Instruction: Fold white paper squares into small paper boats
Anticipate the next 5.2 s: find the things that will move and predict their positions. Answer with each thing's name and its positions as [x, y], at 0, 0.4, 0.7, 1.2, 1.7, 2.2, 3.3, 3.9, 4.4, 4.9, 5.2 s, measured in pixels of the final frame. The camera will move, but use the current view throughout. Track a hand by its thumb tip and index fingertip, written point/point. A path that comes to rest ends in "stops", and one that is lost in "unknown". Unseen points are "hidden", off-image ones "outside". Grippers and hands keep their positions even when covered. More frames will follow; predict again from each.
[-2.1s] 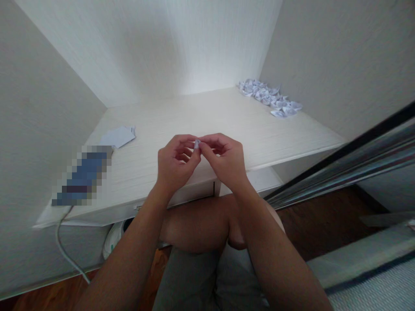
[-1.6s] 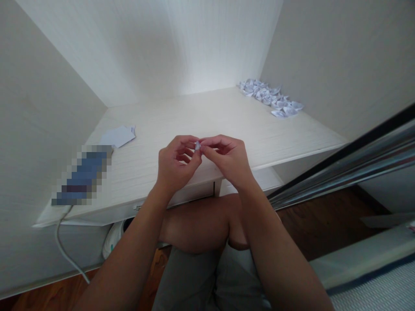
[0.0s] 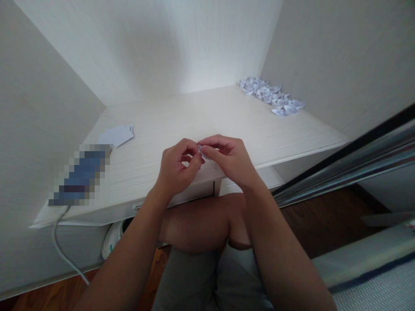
white paper being folded into a boat: [200, 149] [201, 150] [204, 153] [204, 157] [201, 156] [198, 149] [196, 148] [193, 147] [192, 145] stops
left hand: [202, 154]/[199, 156] [203, 155]/[202, 158] [204, 158]/[203, 160] [207, 151]/[202, 148] [192, 149]/[193, 148] [202, 152]/[196, 133] [203, 158]/[197, 135] [202, 154]/[195, 135] [201, 152]/[192, 131] stops
right hand: [199, 149]/[197, 146] [201, 150]/[200, 147] [203, 155]/[206, 152] [202, 158]/[202, 154] [210, 157]/[207, 156] [204, 161]/[200, 150] [201, 154]/[197, 145] [200, 155]/[196, 148] [201, 150]/[197, 147] [197, 148]/[200, 148] [200, 146]/[197, 147]

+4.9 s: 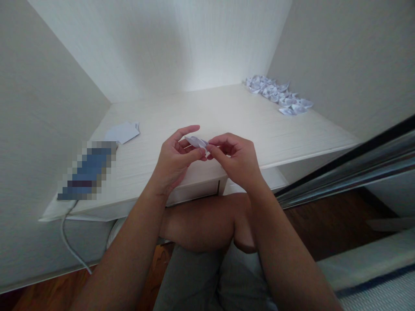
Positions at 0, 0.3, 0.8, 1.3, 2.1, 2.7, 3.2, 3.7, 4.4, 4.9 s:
white paper being folded into a boat: [198, 143] [197, 142] [199, 141] [202, 143] [205, 156] [204, 162] [205, 150] [203, 140] [202, 141] [203, 144]
left hand: [208, 151]/[199, 129] [207, 150]/[199, 127] [206, 153]/[200, 128] [189, 129]/[196, 129] [198, 154]/[197, 145] [200, 159]/[199, 152] [207, 149]/[200, 148] [205, 140]/[197, 133] [206, 143]/[199, 136] [207, 146]/[195, 140]
right hand: [204, 147]/[206, 147] [206, 144]/[204, 146] [203, 149]/[204, 142] [210, 151]/[211, 146] [213, 152]/[209, 146] [209, 159]/[204, 152] [203, 142]/[213, 147] [200, 140]/[202, 141] [202, 140]/[203, 143] [198, 145]/[200, 147]

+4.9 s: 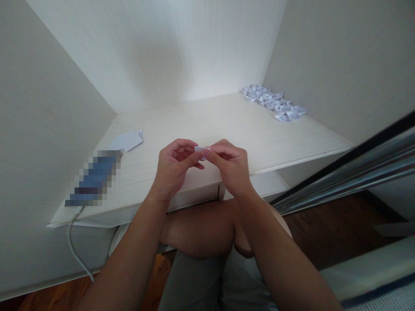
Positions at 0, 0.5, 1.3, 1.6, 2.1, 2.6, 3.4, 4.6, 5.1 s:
white paper being folded into a boat: [202, 151] [203, 154] [202, 159] [199, 158] [198, 159] [196, 157] [193, 140] [195, 130] [196, 131]
left hand: [206, 153]/[195, 147] [206, 153]/[197, 146] [206, 153]/[202, 158] [202, 152]/[199, 156] [202, 160]/[195, 153] [202, 166]/[198, 152] [198, 146]/[196, 137] [97, 192]/[32, 181] [99, 189]/[66, 167]
right hand: [198, 151]/[200, 154] [214, 141]/[214, 143] [200, 157]/[206, 168] [200, 158]/[205, 170] [200, 159]/[206, 171] [200, 159]/[205, 169] [190, 137]/[201, 140] [195, 126]/[202, 134] [196, 126]/[202, 134]

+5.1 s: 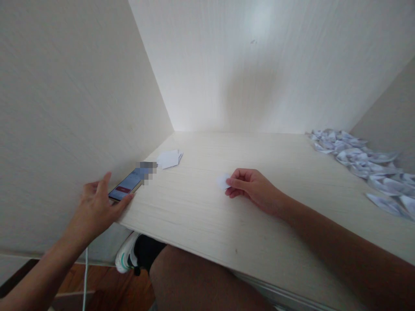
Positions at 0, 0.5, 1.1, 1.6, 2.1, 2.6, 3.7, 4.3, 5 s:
white paper being folded into a boat: [224, 181] [224, 182] [226, 179] [230, 174] [224, 183] stops
stack of white paper squares: [169, 159] [174, 158] [174, 158] [186, 154] stops
left hand: [130, 197]/[120, 172] [184, 164]/[172, 151] [198, 155]/[188, 150] [218, 184]/[229, 164] [222, 192]/[228, 182] [221, 192]/[230, 181] [223, 189]/[223, 185] [223, 185]/[225, 178] [227, 181]/[225, 177]
right hand: [224, 179]/[231, 185] [224, 181]/[231, 186] [226, 177]/[234, 183] [229, 173]/[238, 177] [224, 182]/[230, 183] [226, 191]/[228, 186] [229, 185]/[230, 185] [226, 186]/[224, 182] [221, 181]/[222, 182]

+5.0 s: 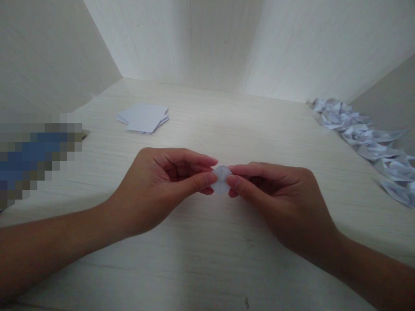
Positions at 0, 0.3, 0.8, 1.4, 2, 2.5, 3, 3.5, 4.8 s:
white paper being folded into a boat: [222, 179] [219, 180] [219, 185] [218, 187] [217, 192] [219, 186] [219, 182] [215, 180] [217, 194]
left hand: [230, 177]/[221, 167] [229, 182]/[220, 169] [229, 185]/[221, 171] [224, 181]/[214, 181] [223, 196]/[226, 195] [221, 196]/[224, 181] [222, 188]/[223, 182] [224, 185]/[225, 184] [228, 192]/[216, 203]
right hand: [218, 180]/[218, 179] [214, 183]/[216, 181] [211, 179]/[212, 169] [215, 183]/[232, 187] [223, 196]/[223, 196] [222, 194]/[220, 185] [222, 183]/[219, 183] [216, 183]/[218, 189] [204, 197]/[223, 214]

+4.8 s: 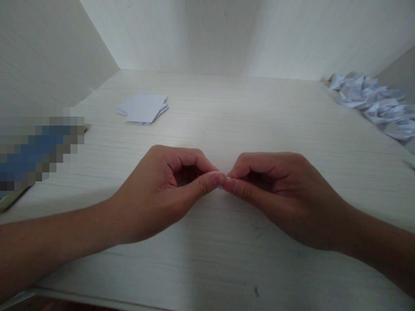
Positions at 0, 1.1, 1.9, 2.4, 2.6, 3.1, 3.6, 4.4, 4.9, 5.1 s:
white paper being folded into a boat: [224, 181] [241, 192] [231, 161] [226, 151] [227, 148] [225, 154] [220, 166] [221, 181] [221, 198] [220, 200]
left hand: [236, 179]/[223, 190] [233, 193]/[246, 185] [230, 156]/[222, 152] [223, 143]/[213, 144] [221, 147]/[215, 141] [218, 153]/[218, 130] [212, 163]/[212, 144] [213, 177]/[216, 149] [216, 199]/[214, 164] [216, 205]/[214, 170]
right hand: [210, 184]/[231, 202] [235, 191]/[247, 211] [233, 172]/[233, 164] [234, 142]/[228, 153] [238, 141]/[232, 149] unknown

